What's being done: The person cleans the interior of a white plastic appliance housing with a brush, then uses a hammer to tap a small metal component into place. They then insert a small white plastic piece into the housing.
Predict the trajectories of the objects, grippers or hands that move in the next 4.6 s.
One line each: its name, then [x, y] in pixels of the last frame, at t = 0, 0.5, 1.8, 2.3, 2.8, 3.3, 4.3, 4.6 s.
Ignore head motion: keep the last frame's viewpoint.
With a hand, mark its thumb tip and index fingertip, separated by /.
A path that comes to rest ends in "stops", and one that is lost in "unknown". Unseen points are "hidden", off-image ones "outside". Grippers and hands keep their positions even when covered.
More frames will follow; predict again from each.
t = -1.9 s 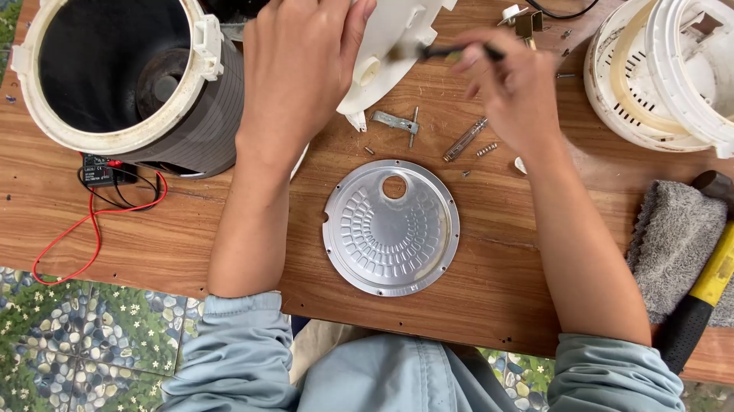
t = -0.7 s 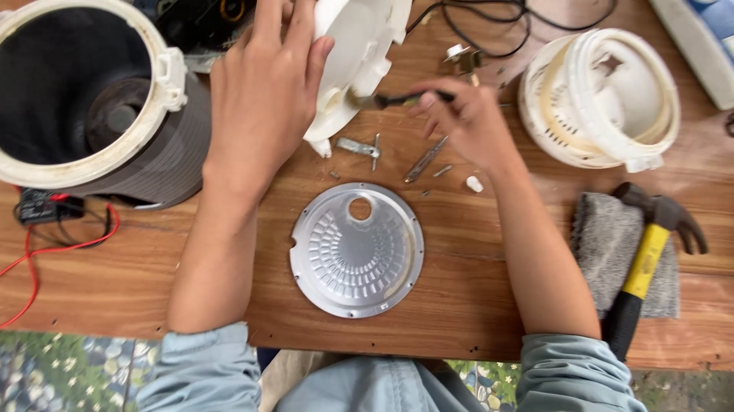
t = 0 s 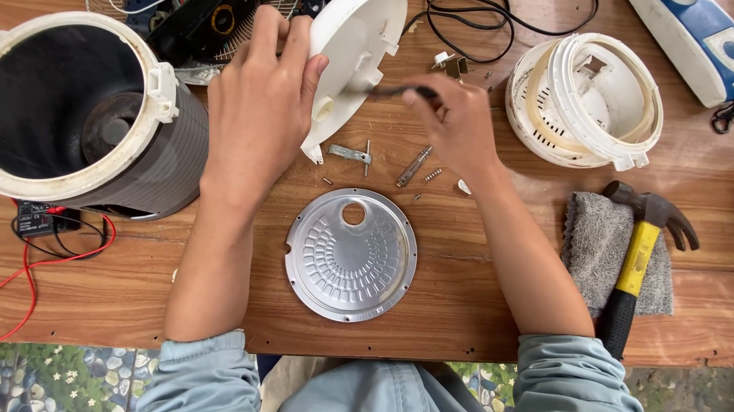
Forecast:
white plastic appliance lid: [350, 59] [336, 65] [326, 67] [336, 67] [352, 68] [345, 75] [340, 84] [331, 84]
black-handled paintbrush: [392, 90] [398, 82] [408, 60] [373, 80] [442, 76] [450, 50] [426, 41] [432, 75]
left hand: [322, 56]/[298, 41] [322, 59]/[297, 14] [304, 46]/[285, 43] [314, 48]/[296, 37] [263, 25]/[253, 59] [265, 31]/[260, 51] [263, 28]/[260, 57] [284, 37]/[278, 42]
right hand: [408, 92]/[405, 85] [406, 91]/[402, 76] [422, 80]/[418, 62] [394, 117]/[391, 93] [440, 78]/[436, 55] [466, 75]/[460, 41] [454, 74]/[442, 52] [455, 64]/[448, 68]

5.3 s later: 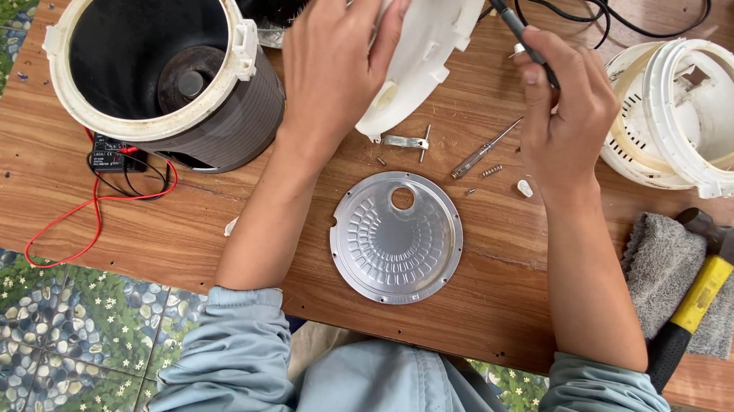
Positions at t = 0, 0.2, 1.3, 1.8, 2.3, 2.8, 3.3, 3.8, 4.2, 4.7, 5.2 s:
white plastic appliance lid: [415, 44] [418, 45] [440, 44] [435, 49] [424, 49] [427, 47] [438, 49] [434, 50] [433, 54] [436, 51] [437, 49]
black-handled paintbrush: [518, 30] [496, 46] [501, 60] [501, 52] [503, 29] [494, 50] [488, 60] [469, 83] [478, 83] [460, 105] [439, 117]
left hand: [399, 1]/[381, 1] [405, 8]/[387, 1] [430, 33]/outside [425, 27]/outside [416, 20]/outside [420, 30]/outside [433, 39]/[410, 2] [426, 34]/outside stops
right hand: [532, 59]/[527, 37] [506, 68]/[507, 50] [512, 64]/[511, 58] [509, 62]/[505, 53] [515, 66]/[511, 54] [509, 67]/[503, 56] [500, 69]/[497, 62] [484, 78]/[476, 77] [505, 64]/[491, 79] [481, 83]/[470, 99] [456, 94]/[450, 120]

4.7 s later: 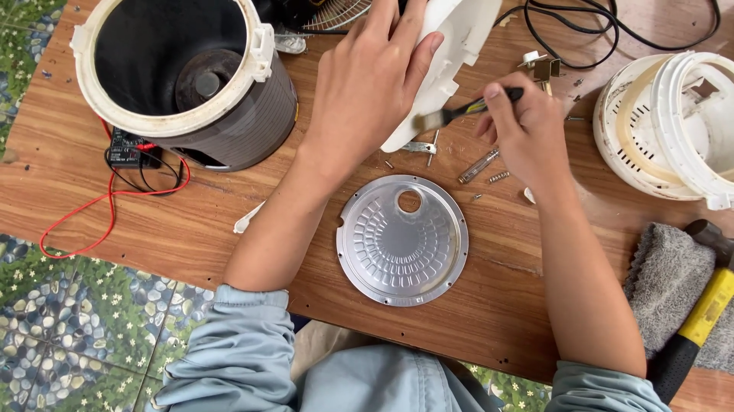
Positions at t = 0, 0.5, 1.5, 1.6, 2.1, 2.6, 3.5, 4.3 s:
white plastic appliance lid: [445, 55] [447, 53] [437, 54] [437, 56] [435, 55] stops
black-handled paintbrush: [468, 109] [447, 120] [476, 93] [513, 56] [497, 62] [506, 50] [449, 75] [430, 82]
left hand: [437, 39]/outside [438, 41]/outside [433, 37]/outside [432, 36]/outside [425, 29]/outside [413, 11]/[397, 14] outside/[366, 12] outside/[360, 25]
right hand: [489, 88]/[478, 104] [464, 97]/[458, 123] [485, 86]/[479, 89] [523, 70]/[514, 62] [509, 75]/[503, 68] [507, 78]/[496, 61] [461, 112]/[448, 89] [469, 122]/[438, 102]

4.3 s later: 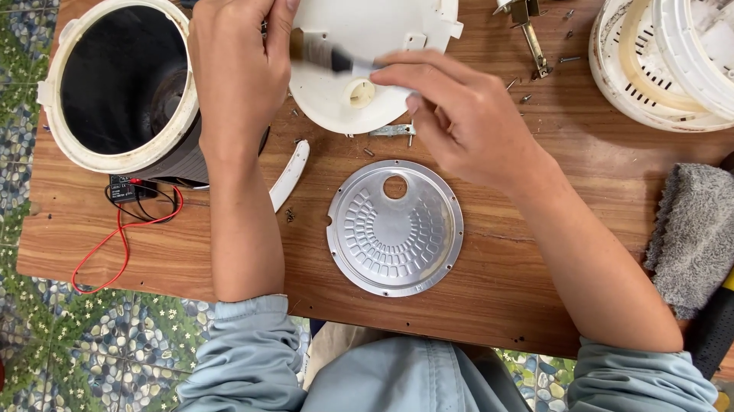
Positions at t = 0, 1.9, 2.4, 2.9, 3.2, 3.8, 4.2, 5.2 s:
white plastic appliance lid: [365, 34] [352, 30] [351, 37] [352, 39] [352, 38] [345, 43] [345, 42] [337, 45]
black-handled paintbrush: [360, 66] [402, 58] [364, 105] [364, 119] [366, 104] [369, 102] [363, 113] [348, 123]
left hand: outside/[280, 19] outside/[297, 9] [315, 8]/[303, 17] [321, 29]/[318, 10] [310, 22]/[306, 19] [310, 21]/[302, 22] [313, 25]/[293, 29] [291, 21]/[280, 37]
right hand: [416, 101]/[373, 86] [419, 62]/[426, 50] [381, 112]/[381, 106] [375, 124]/[372, 116] [380, 121]/[380, 104] [376, 123]/[388, 98] [367, 129]/[373, 109] [362, 136]/[359, 116]

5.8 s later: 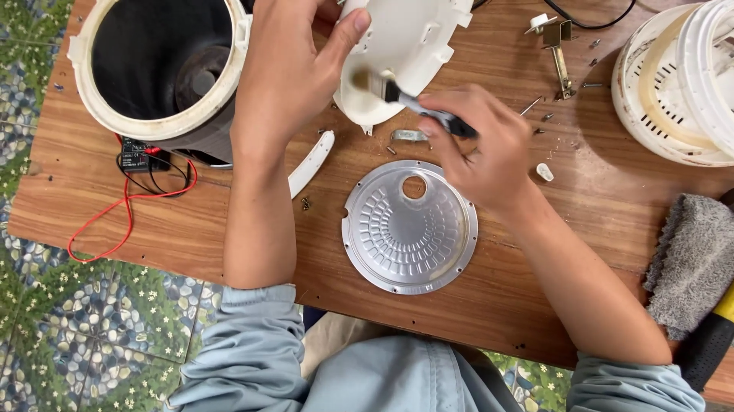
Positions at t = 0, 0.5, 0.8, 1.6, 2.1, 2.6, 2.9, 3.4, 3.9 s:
white plastic appliance lid: [397, 39] [395, 39] [396, 27] [401, 30] [414, 27] [406, 34] [403, 33] [399, 33] [396, 33]
black-handled paintbrush: [413, 103] [432, 91] [447, 67] [436, 87] [432, 107] [416, 111] [429, 100] [426, 98] [415, 103]
left hand: [362, 11]/[342, 22] [366, 12]/[356, 13] [356, 4]/outside [372, 20]/outside [370, 19]/outside [370, 16]/outside stops
right hand: [424, 119]/[429, 104] [450, 99]/[451, 88] [472, 96]/[474, 80] [450, 102]/[449, 84] [435, 112]/[440, 95] [424, 118]/[425, 102] [436, 120]/[445, 100] [435, 109]/[438, 94] [425, 122]/[433, 97]

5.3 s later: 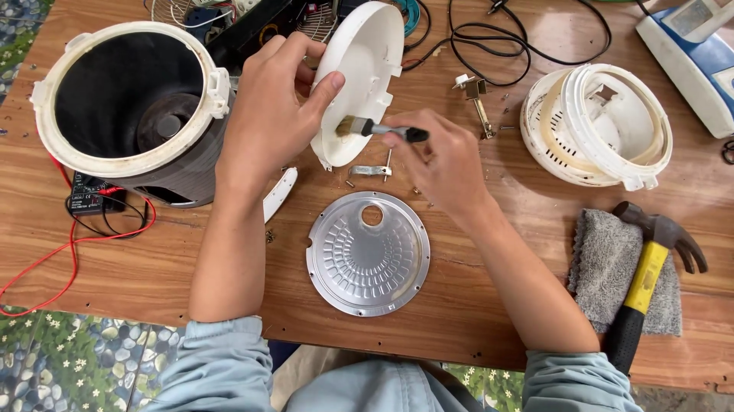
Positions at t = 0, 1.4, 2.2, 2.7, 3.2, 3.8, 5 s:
white plastic appliance lid: [358, 82] [357, 86] [340, 91] stops
black-handled paintbrush: [382, 129] [399, 114] [395, 120] [387, 129] [391, 133] [396, 127] [400, 123]
left hand: [340, 80]/[329, 70] [329, 76]/[326, 63] [323, 77]/[302, 85] [324, 77]/[305, 89] [326, 77]/[303, 89] [326, 77]/[308, 76] [323, 78]/[311, 79]
right hand: [383, 144]/[385, 134] [411, 114]/[408, 112] [405, 123]/[403, 120] [392, 128]/[395, 126] [396, 125]/[398, 129] [394, 130]/[393, 128] [413, 118]/[413, 115]

